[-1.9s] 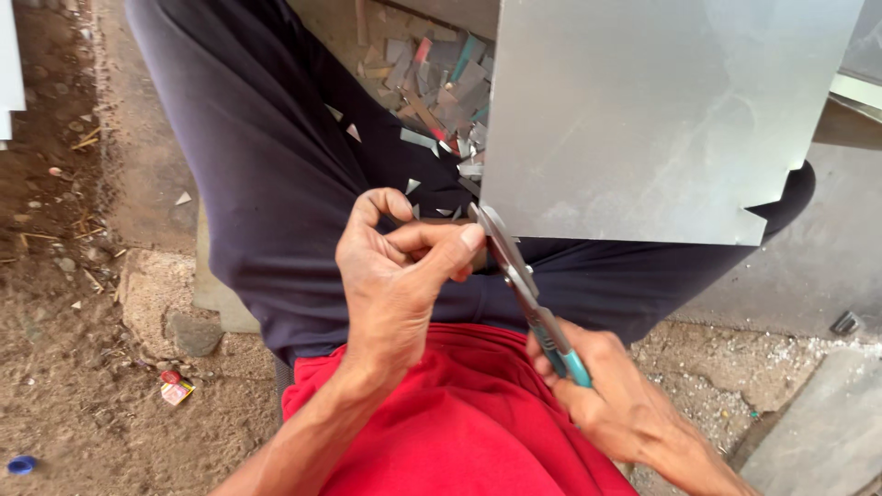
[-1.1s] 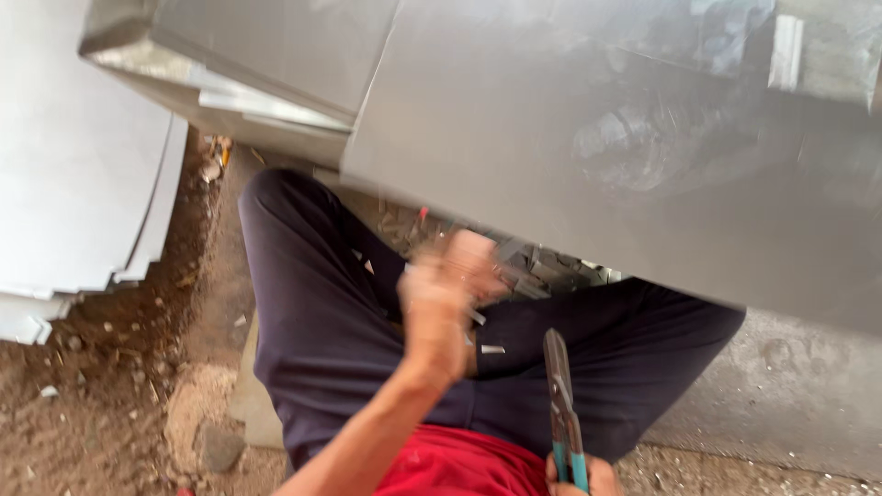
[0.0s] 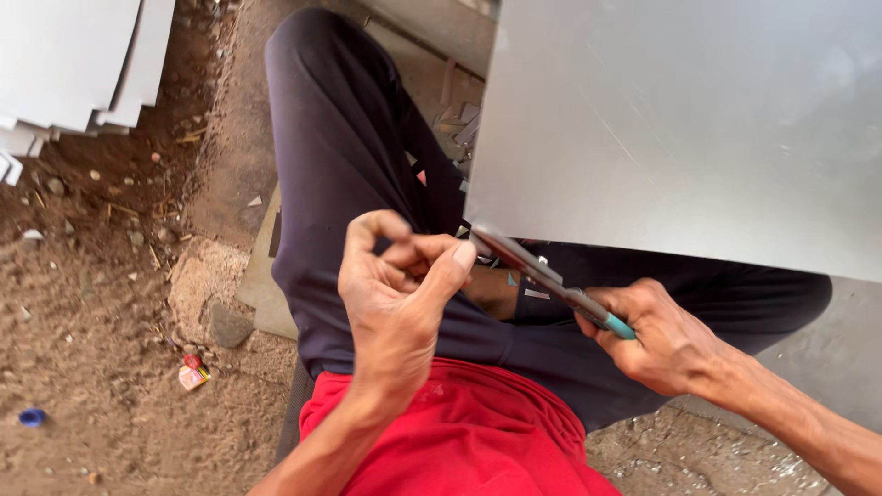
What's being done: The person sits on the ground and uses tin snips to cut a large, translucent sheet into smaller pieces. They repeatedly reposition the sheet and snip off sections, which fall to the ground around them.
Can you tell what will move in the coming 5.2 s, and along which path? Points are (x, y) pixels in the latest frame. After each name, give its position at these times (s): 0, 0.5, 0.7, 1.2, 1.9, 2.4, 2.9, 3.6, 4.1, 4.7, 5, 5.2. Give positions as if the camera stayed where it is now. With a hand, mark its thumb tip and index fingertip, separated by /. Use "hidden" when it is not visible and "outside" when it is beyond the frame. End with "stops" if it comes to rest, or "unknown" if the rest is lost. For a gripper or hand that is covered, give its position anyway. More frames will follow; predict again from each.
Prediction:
tin snips with teal handles: (549, 281) (610, 357) (595, 378) (626, 338) (685, 365) (670, 355) (641, 369) (569, 322) (565, 317) (636, 361) (662, 366) (695, 378)
large grey metal sheet: (675, 124) (634, 110) (669, 164) (728, 187) (651, 143) (600, 142) (557, 140) (605, 141) (603, 148) (606, 141) (623, 133) (652, 161)
left hand: (463, 247)/(418, 227) (557, 152)/(534, 218) (651, 250)/(655, 255) (584, 258)/(587, 233) (654, 206)/(633, 256) (722, 265)/(721, 257) (676, 244)/(669, 238) (522, 266)/(499, 181) (516, 270)/(497, 189) (575, 251)/(566, 248) (728, 301)/(722, 299) (754, 318)/(748, 318)
right hand: (606, 336)/(597, 333) (604, 427)/(592, 424) (594, 442)/(578, 434) (636, 426)/(617, 393) (670, 443)/(656, 404) (633, 423)/(621, 395) (609, 444)/(586, 412) (598, 419)/(557, 341) (591, 403)/(583, 393) (617, 435)/(602, 427) (622, 440)/(608, 380) (645, 441)/(641, 381)

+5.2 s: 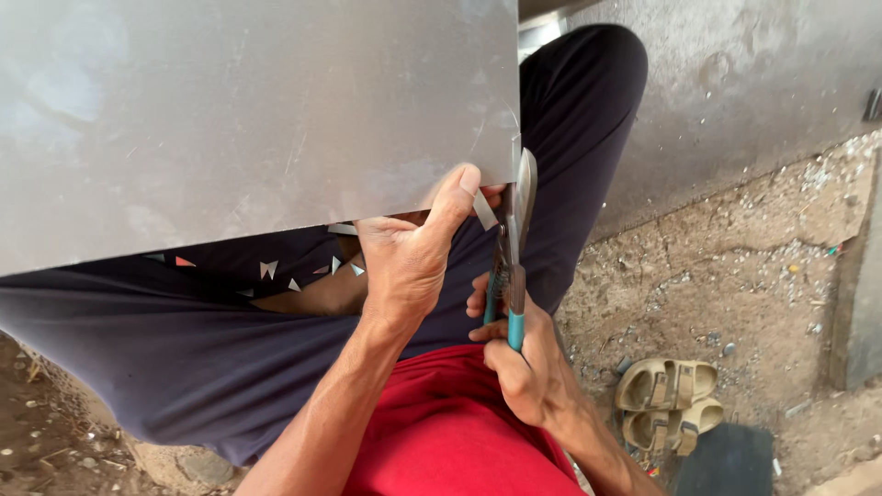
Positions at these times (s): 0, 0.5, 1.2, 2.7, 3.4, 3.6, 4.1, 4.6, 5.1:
tin snips with teal handles: (514, 251) (516, 240) (474, 255) (410, 283) (255, 332) (245, 336) (295, 334) (421, 275) (416, 265)
large grey metal sheet: (262, 110) (254, 112) (35, 141) outside stops
large grey metal sheet with teal edge: outside outside outside outside (259, 26) (262, 48) (236, 106) (207, 192) (199, 204)
left hand: (469, 180)/(482, 176) (478, 183)/(482, 167) (289, 213)/(308, 197) outside (34, 372)/outside (20, 377)/outside outside/(15, 377) (309, 229)/(331, 210) (304, 235)/(316, 219)
right hand: (496, 350)/(476, 289) (492, 319)/(486, 310) (483, 346)/(469, 337) (446, 350)/(421, 344) (321, 424)/(295, 401) (306, 421)/(286, 403) (356, 394)/(357, 388) (430, 395)/(404, 321) (421, 349)/(414, 337)

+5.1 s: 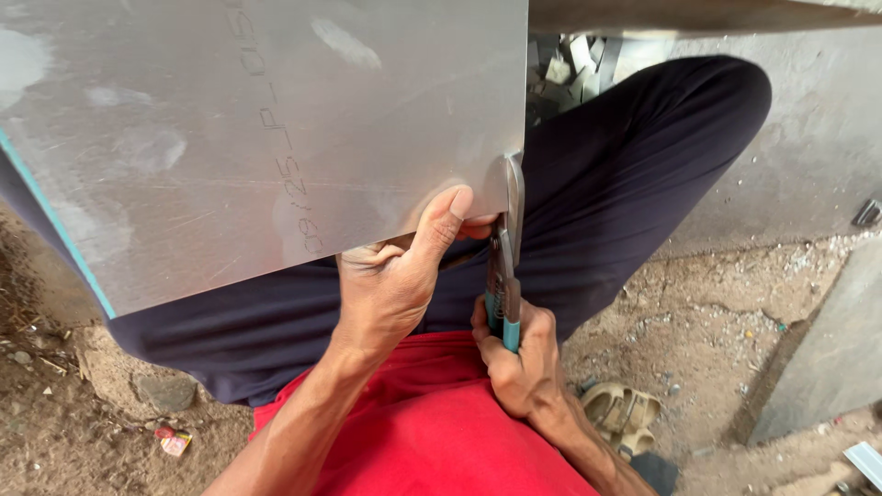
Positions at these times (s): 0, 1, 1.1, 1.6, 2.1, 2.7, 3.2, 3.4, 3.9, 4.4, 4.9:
tin snips with teal handles: (507, 255) (558, 275) (565, 267) (597, 275) (570, 265) (570, 257) (480, 311) (403, 294) (407, 266) (524, 308) (469, 312)
large grey metal sheet with teal edge: (269, 131) (170, 99) (259, 89) (371, 90) (400, 109) (392, 117) (185, 159) (141, 161) (175, 123) (235, 117) (315, 128)
left hand: (453, 201)/(460, 187) (344, 216)/(341, 203) (374, 203)/(375, 184) (542, 170)/(549, 134) (556, 200)/(555, 192) (567, 199)/(564, 201) (242, 286)/(201, 236) (219, 322)/(153, 238) (224, 316)/(199, 232) (392, 273)/(378, 262) (195, 257)/(180, 234)
right hand: (496, 338)/(486, 325) (542, 355)/(526, 347) (544, 359)/(525, 343) (559, 364)/(539, 336) (541, 369)/(519, 327) (528, 348)/(515, 342) (532, 399)/(475, 346) (473, 372)/(413, 324) (476, 333)/(465, 317) (543, 390)/(524, 354) (514, 398)/(478, 352)

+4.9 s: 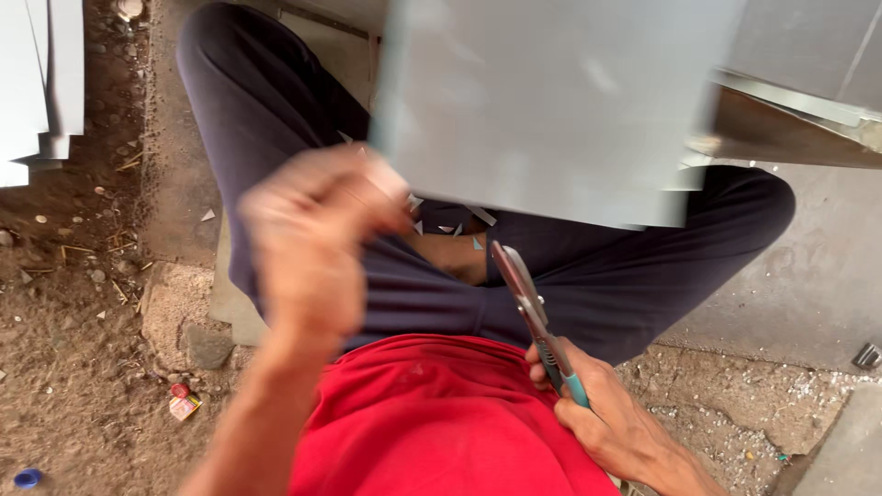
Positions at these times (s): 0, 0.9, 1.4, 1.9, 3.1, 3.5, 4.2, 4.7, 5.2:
tin snips with teal handles: (535, 322) (528, 332) (559, 310) (513, 245) (596, 324) (575, 303) (538, 284) (613, 297) (610, 280)
large grey metal sheet with teal edge: (551, 103) (629, 82) outside (630, 2) (531, 80) (602, 103) (605, 113) (520, 75) (526, 94)
left hand: (382, 181)/(378, 159) (452, 139)/(464, 152) (442, 101)/(443, 100) (397, 172)/(385, 147) (486, 158)/(490, 205) (472, 189)/(479, 176) (476, 87)/(458, 137) (622, 175)/(623, 172) (637, 186)/(632, 179)
right hand: (563, 410)/(532, 363) (549, 395)/(546, 388) (565, 385)/(556, 374) (561, 324)/(519, 286) (598, 385)/(588, 384) (584, 393)/(557, 347) (537, 360)/(526, 350) (576, 372)/(559, 329) (574, 354)/(560, 339)

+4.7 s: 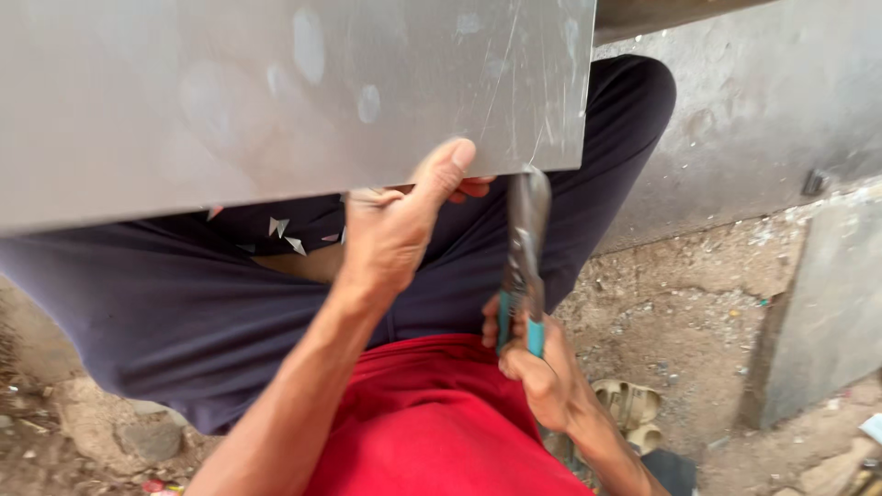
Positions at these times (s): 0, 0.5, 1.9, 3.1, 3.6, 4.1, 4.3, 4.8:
tin snips with teal handles: (524, 262) (516, 245) (421, 290) (533, 252) (551, 249) (544, 243) (523, 275) (522, 257)
large grey metal sheet with teal edge: (296, 94) (331, 103) (230, 136) (269, 73) (439, 87) (400, 106) (345, 94) (312, 115)
left hand: (457, 154)/(463, 146) (483, 155)/(482, 145) (274, 286)/(234, 287) (379, 165)/(372, 165) (567, 177)/(551, 167) (553, 176)/(538, 163) (515, 169)/(499, 152) (499, 199)/(489, 181)
right hand: (512, 355)/(487, 314) (506, 336)/(491, 324) (467, 358)/(452, 346) (530, 343)/(511, 322) (523, 339)/(506, 298) (516, 325)/(504, 324) (514, 365)/(489, 328) (521, 351)/(498, 308)

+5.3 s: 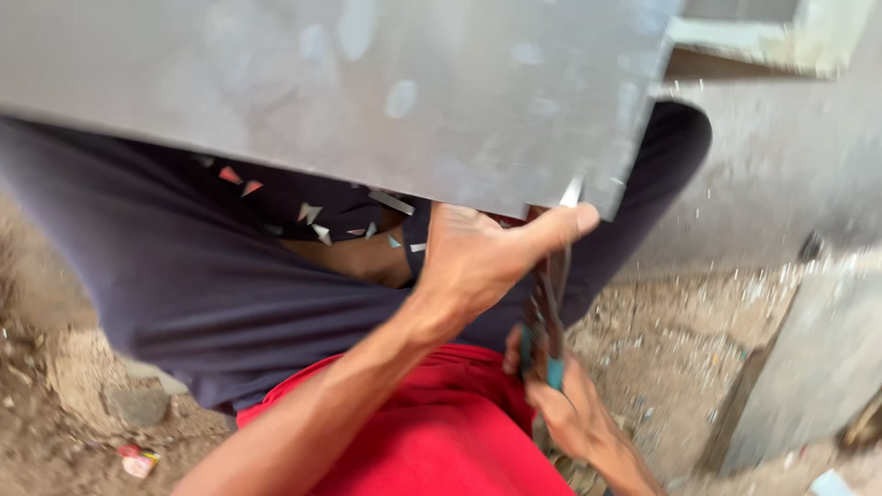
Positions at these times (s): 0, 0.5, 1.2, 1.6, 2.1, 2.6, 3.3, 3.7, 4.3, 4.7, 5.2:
tin snips with teal handles: (546, 310) (553, 305) (517, 267) (479, 291) (468, 274) (452, 298) (345, 258) (318, 212) (436, 235) (477, 287) (462, 264)
large grey metal sheet with teal edge: (372, 85) (366, 91) (291, 83) outside hidden hidden hidden hidden hidden hidden hidden
large grey metal sheet: hidden hidden hidden hidden hidden hidden hidden hidden hidden (254, 18) (315, 97)
left hand: (571, 218)/(554, 198) (426, 254)/(424, 226) (395, 275)/(360, 233) (31, 125)/(123, 197) outside outside (37, 244)/(38, 208) (54, 274)/outside outside (355, 156)/(375, 163) (323, 202)/(333, 173)
right hand: (534, 383)/(513, 346) (579, 383)/(544, 338) (557, 316)/(558, 307) (479, 287)/(474, 283) (485, 312)/(477, 310) (492, 315)/(479, 314) (412, 316)/(367, 301) (394, 250)/(343, 237) (485, 293)/(482, 288) (500, 352)/(488, 347) (494, 346)/(469, 315)

